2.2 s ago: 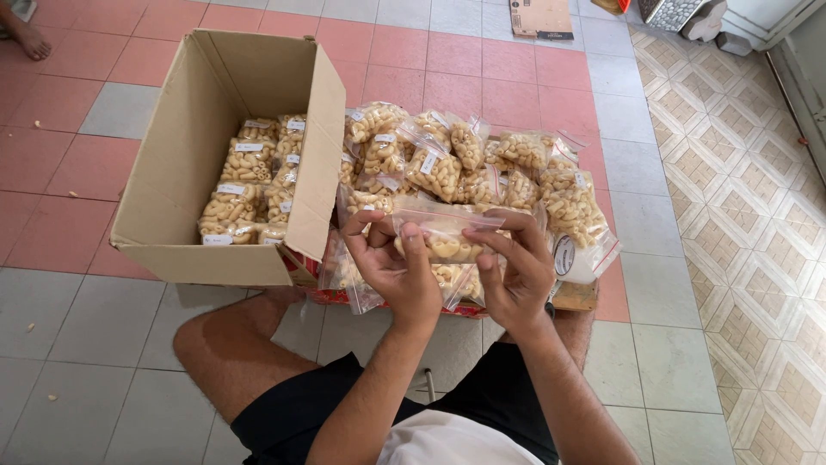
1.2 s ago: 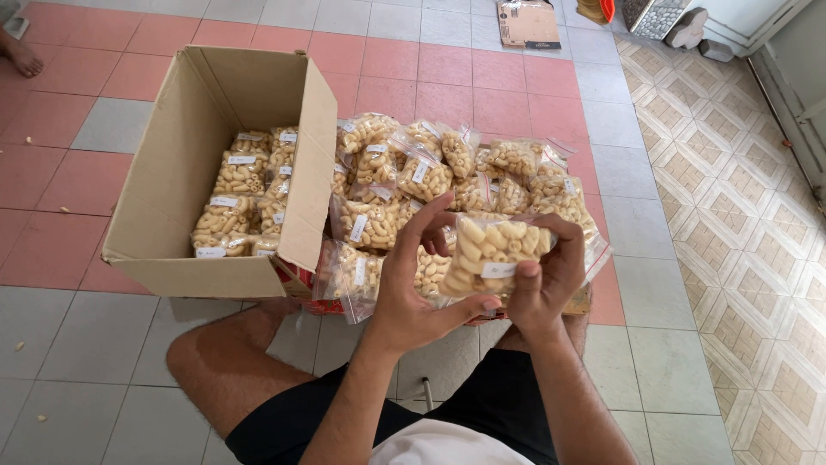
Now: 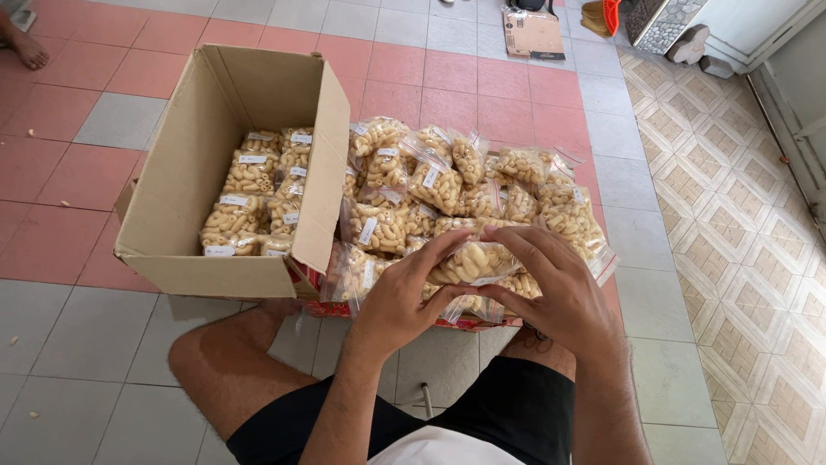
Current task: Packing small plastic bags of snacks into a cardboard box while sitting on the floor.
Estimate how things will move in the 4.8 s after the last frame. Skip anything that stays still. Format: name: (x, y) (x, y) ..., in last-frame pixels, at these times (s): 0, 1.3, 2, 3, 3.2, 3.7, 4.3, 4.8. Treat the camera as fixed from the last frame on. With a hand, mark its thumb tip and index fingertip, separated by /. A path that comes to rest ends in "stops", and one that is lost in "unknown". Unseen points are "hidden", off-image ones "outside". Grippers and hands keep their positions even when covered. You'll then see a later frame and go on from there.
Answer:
clear bag of snacks with white label: (472, 261) (320, 275) (200, 85) (218, 115) (219, 118) (225, 131) (214, 129) (201, 133)
left hand: (466, 290)/(463, 230) (381, 297)/(359, 254) (191, 245)/(191, 238) (197, 250)/(194, 237) stops
right hand: (485, 284)/(491, 233) (411, 295)/(399, 244) (236, 86)/(234, 53) (250, 115)/(236, 81) (251, 120)/(249, 93) (254, 128)/(259, 116) (246, 133)/(244, 113) (247, 171)/(235, 118)

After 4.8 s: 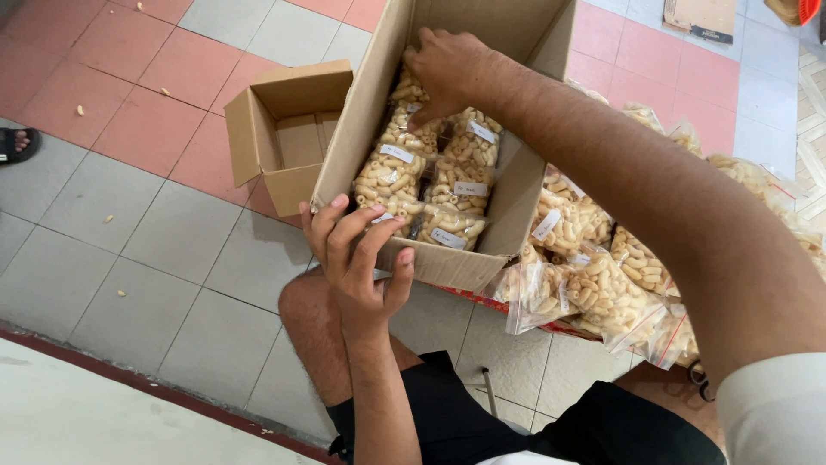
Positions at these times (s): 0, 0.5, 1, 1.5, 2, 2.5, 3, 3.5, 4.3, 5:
clear bag of snacks with white label: (413, 80) (430, 76) stops
right hand: (414, 130)/(416, 62) (408, 189)/(372, 168) (413, 216)/(367, 206) (468, 199)/(462, 173) (466, 209)/(447, 182) (456, 209)/(445, 166) (459, 212)/(441, 159) (446, 221)/(424, 190) (451, 241)/(444, 212) (447, 227)/(434, 204)

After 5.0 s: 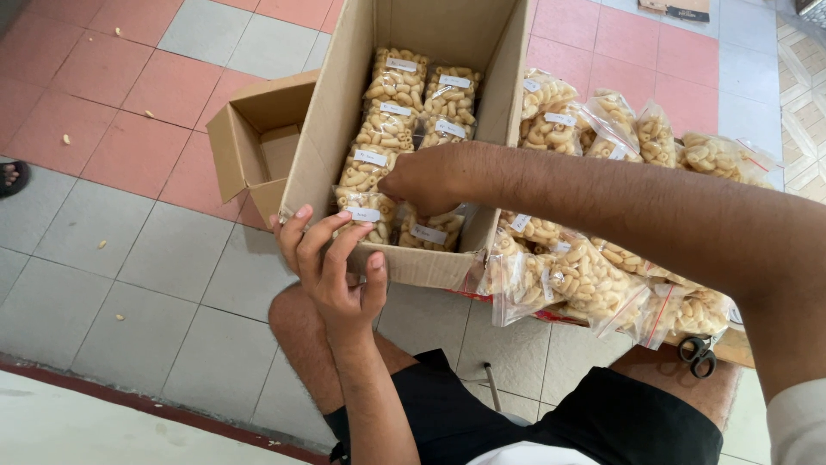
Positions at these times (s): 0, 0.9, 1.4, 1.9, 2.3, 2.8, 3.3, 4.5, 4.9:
clear bag of snacks with white label: hidden hidden (777, 257) (777, 257) (789, 247) (805, 259) (767, 305) (738, 294) (749, 285)
large open cardboard box: (407, 134) (404, 137) (399, 138) (407, 116) (404, 112) (414, 116) (405, 129) stops
left hand: (382, 257)/(371, 226) (383, 258)/(369, 227) (367, 254)/(362, 241) (492, 241)/(466, 241) (485, 243)/(452, 249) (512, 242)/(492, 238) (785, 332)/(767, 269) (742, 284)/(730, 279) (744, 293)/(725, 287)
right hand: (424, 224)/(410, 203) (428, 195)/(419, 176) (543, 191)/(529, 146) (748, 293)/(748, 274) (780, 271)/outside (770, 280)/outside (783, 333)/(792, 281) (787, 305)/(765, 294) (779, 297)/(773, 296)

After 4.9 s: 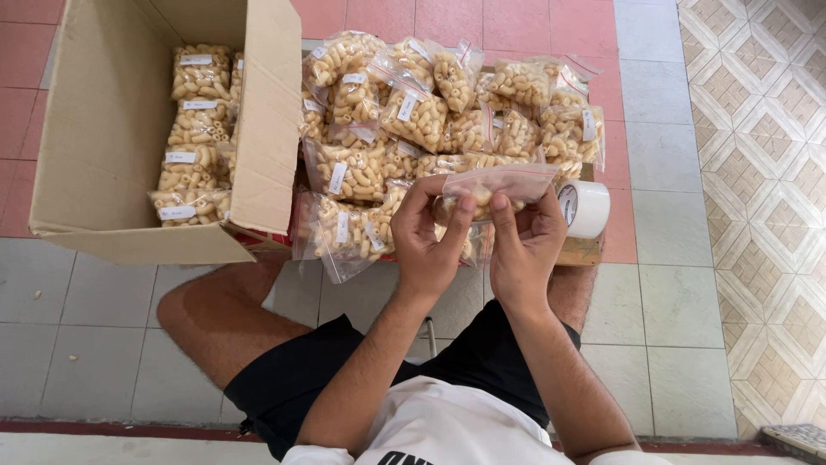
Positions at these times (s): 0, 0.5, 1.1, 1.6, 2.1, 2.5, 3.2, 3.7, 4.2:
clear bag of snacks with white label: (493, 191) (466, 198) (447, 208) (458, 211) (461, 219) (462, 226) (478, 227) (471, 220) (430, 227)
left hand: (469, 200)/(463, 199) (427, 194)/(436, 216) (399, 198)/(415, 228) (406, 194)/(415, 224) (411, 191)/(420, 223) (414, 193)/(392, 162) (470, 264)/(453, 200) (453, 256)/(428, 185) (417, 259)/(399, 207)
right hand: (492, 197)/(498, 197) (508, 198)/(484, 218) (486, 205)/(502, 216) (427, 259)/(431, 225) (422, 252)/(438, 220) (430, 261)/(451, 219) (446, 261)/(500, 204) (441, 245)/(486, 182) (433, 266)/(438, 196)

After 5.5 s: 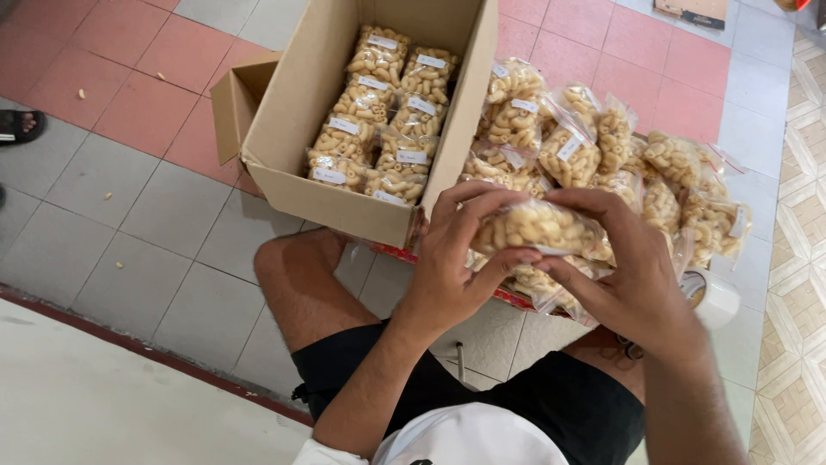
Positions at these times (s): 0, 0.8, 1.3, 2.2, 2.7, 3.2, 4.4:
clear bag of snacks with white label: (536, 229) (394, 35) (394, 118) (393, 133) (395, 130) (399, 128) (394, 146)
large open cardboard box: (370, 106) (362, 92) stops
left hand: (538, 258)/(519, 197) (403, 209)/(368, 187) (402, 208)/(366, 195) stops
right hand: (534, 268)/(558, 192) (407, 54)/(411, 18) (390, 128)/(395, 91) (391, 144)/(369, 100) (394, 181)/(377, 182) (385, 182)/(388, 186) (410, 150)/(390, 117)

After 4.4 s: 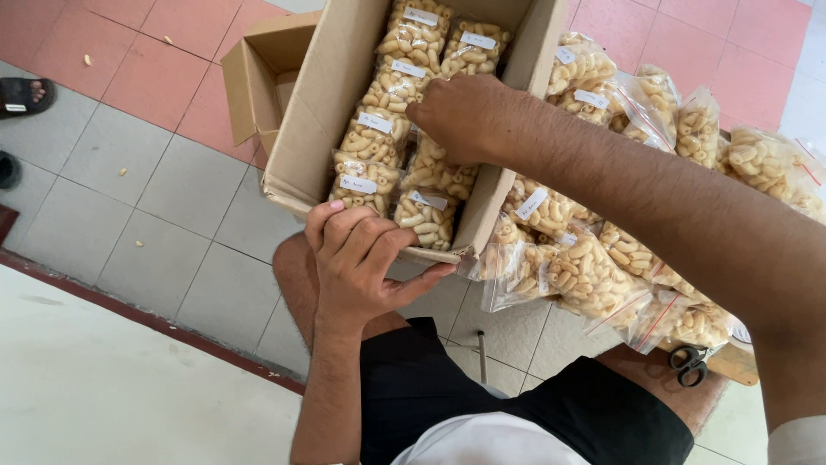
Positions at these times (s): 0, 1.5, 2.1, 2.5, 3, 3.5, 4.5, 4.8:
clear bag of snacks with white label: (439, 161) (437, 200) (431, 200) (435, 209) stops
clear bag of snacks with white label: (591, 275) (591, 275) (591, 275) (591, 275) (591, 275) (591, 275) (627, 285) (627, 275)
large open cardboard box: (413, 108) (419, 124) (419, 124) (419, 124) (419, 124) (440, 135) (448, 121) (541, 182)
left hand: (453, 257)/(412, 243) (417, 207)/(404, 192) (416, 190)/(395, 183) (381, 180)/(372, 180) (377, 181)/(355, 208) (339, 185)/(336, 207) (332, 182)/(327, 209) (586, 302)/(584, 287)
right hand: (455, 165)/(433, 123) (442, 232)/(429, 188) (448, 212)/(444, 182) (450, 221)/(439, 188) (434, 185)/(449, 161) (683, 275)/(678, 250) (653, 341)/(686, 305) (706, 320)/(674, 289)

